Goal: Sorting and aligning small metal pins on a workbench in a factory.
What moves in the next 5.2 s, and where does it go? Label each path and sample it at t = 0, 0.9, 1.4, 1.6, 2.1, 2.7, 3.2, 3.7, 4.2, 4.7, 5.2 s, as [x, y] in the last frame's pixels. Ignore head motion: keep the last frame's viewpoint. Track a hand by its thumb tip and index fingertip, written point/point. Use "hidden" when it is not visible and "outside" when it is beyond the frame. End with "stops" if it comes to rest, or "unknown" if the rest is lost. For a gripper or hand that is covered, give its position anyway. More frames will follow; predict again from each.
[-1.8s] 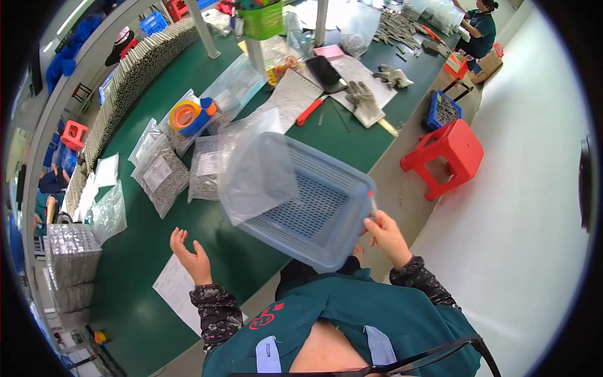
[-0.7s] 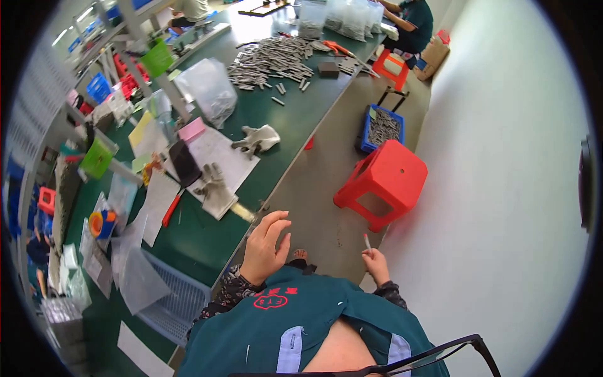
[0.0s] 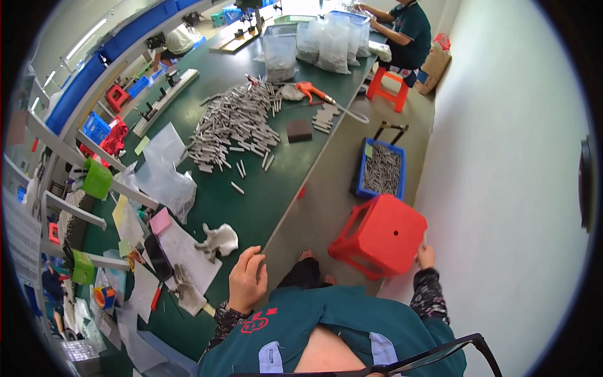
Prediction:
red-capped pen: [425, 238] outside outside outside outside [296, 11] [251, 86] [78, 129] hidden hidden hidden
red plastic stool: [382, 236] hidden hidden hidden hidden hidden hidden hidden hidden hidden [380, 218]
left hand: [263, 268]/[262, 258] [239, 205]/[234, 197] [268, 155]/[258, 151] [271, 151]/[260, 147] [276, 147]/[261, 144] [293, 125]/[289, 121] [271, 203]/[266, 197] [267, 302]/[260, 300] [263, 282]/[255, 281] [245, 242]/[229, 238] [252, 239]/[236, 237]
right hand: [419, 243]/[416, 253] outside outside outside outside [306, 11]/[301, 9] [261, 92]/[257, 91] [77, 135]/[79, 132] [121, 162]/[119, 161] [340, 177]/[340, 179] [391, 220]/[396, 212]

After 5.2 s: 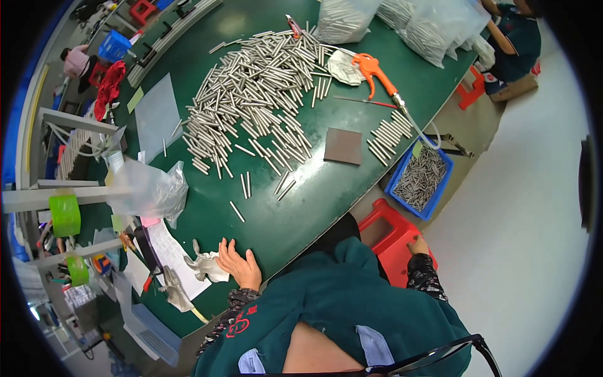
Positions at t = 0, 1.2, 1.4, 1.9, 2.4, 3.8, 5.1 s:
red plastic stool: [394, 240] [317, 230] [320, 217] [331, 174] hidden hidden hidden
white work glove with torn fingertips: [206, 265] [206, 265] [206, 265] [206, 265] [206, 262] [298, 293] [281, 246]
left hand: [248, 250]/[231, 240] [238, 256]/[216, 244] [238, 248]/[214, 241] [235, 240]/[211, 236] [224, 255]/[209, 257] [270, 274]/[276, 269] [301, 246]/[299, 256]
right hand: [404, 247]/[413, 239] [397, 241]/[395, 237] [394, 213]/[392, 217] [356, 205]/[360, 196] [384, 216]/[386, 208] [300, 285]/[294, 290] [302, 243]/[272, 243]

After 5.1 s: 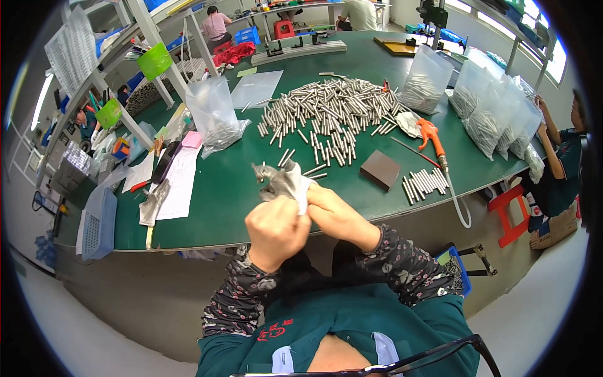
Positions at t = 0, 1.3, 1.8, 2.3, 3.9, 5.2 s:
white work glove with torn fingertips: [285, 184] [321, 169] [301, 176] [312, 178] [305, 183] [324, 194]
left hand: [300, 207]/[291, 215] [342, 221]/[336, 221] [320, 210]/[309, 215] [340, 243]/[324, 248] [330, 235]/[316, 230] [344, 243]/[342, 235]
right hand: [302, 207]/[278, 183] [321, 123]/[284, 131] [285, 172]/[281, 137] [292, 168]/[280, 146] [270, 174]/[285, 144] [367, 153]/[301, 139]

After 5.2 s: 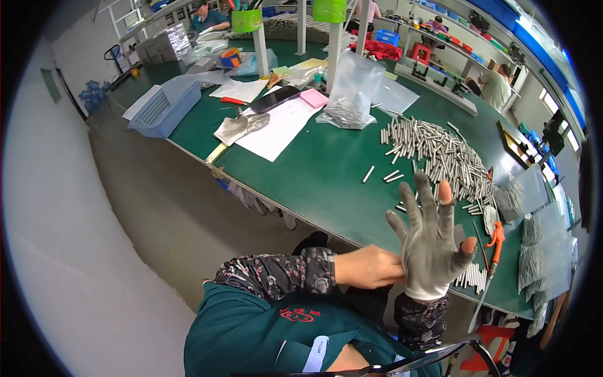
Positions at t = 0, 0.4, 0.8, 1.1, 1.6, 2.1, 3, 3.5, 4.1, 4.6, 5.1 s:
white work glove with torn fingertips: [431, 240] [395, 254] [393, 256] [395, 254] [379, 255] [382, 263] [383, 262] [376, 270] [366, 283] [350, 284] [350, 282]
white work glove with gray fingers: [241, 127] [245, 125] [237, 128] [228, 128] [339, 216] [345, 236] [360, 193] [361, 216] [373, 220] [375, 214] [372, 202]
left hand: [395, 282]/[398, 275] [244, 139]/[233, 131] [221, 136]/[213, 141] [222, 116]/[220, 121] [354, 252]/[347, 238] [338, 243]/[332, 240] [343, 212]/[356, 190] [356, 219]/[368, 197] [374, 227]/[384, 202] [398, 202]/[419, 192] [393, 174]/[407, 168]
right hand: [481, 234]/[442, 182] [381, 232]/[371, 237] [379, 237]/[369, 248] [379, 234]/[370, 242] [348, 236]/[350, 231] [346, 255]/[351, 257] [353, 243]/[357, 238] [344, 257]/[349, 250] [332, 273]/[336, 264] [321, 280]/[320, 267] [322, 280]/[322, 269]

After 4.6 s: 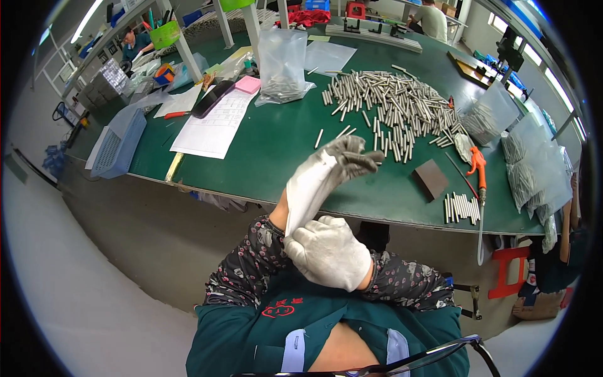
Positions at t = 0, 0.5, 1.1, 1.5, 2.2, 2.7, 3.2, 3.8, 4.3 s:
white work glove with torn fingertips: [329, 254] [328, 251] [331, 245] [373, 219] [394, 191] [392, 187] [392, 195] [409, 161] [370, 190]
white work glove with gray fingers: [323, 176] [316, 165] [306, 158] [322, 167] [291, 158] [306, 171] [326, 183] [359, 142] [357, 152]
left hand: [342, 156]/[368, 140] [332, 130]/[349, 120] [279, 103]/[344, 111] [270, 115]/[345, 90] [244, 111]/[302, 77] [344, 184]/[368, 132] [355, 198]/[371, 157] [309, 225]/[337, 203] [318, 159]/[323, 149]
right hand: [298, 258]/[292, 246] [299, 258]/[295, 247] [301, 251]/[299, 241] [344, 201]/[326, 192] [442, 170]/[390, 131] [341, 202]/[358, 141] [366, 171]/[364, 157] [390, 130]/[383, 131] [319, 214]/[321, 151]

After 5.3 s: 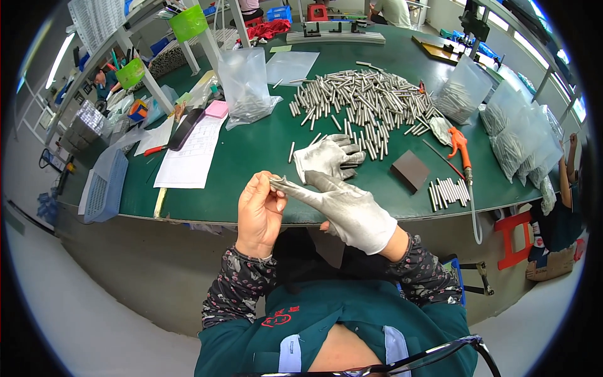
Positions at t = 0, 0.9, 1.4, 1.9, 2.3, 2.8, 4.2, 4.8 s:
white work glove with torn fingertips: [347, 210] [340, 229] [341, 237] [339, 246] [263, 199] [285, 223] [295, 205] [294, 211]
left hand: [258, 174]/[268, 179] [305, 197]/[296, 200] [294, 190]/[285, 185] [302, 204]/[294, 206] [250, 161]/[251, 171] [268, 159]/[273, 172] [298, 223]/[289, 215] [284, 227]/[285, 223]
right hand: [318, 222]/[290, 182] [313, 245]/[294, 222] [307, 256]/[291, 219] [308, 264]/[296, 236] [348, 224]/[327, 203] [322, 241]/[310, 228] [301, 207]/[302, 212] [299, 212]/[302, 209]

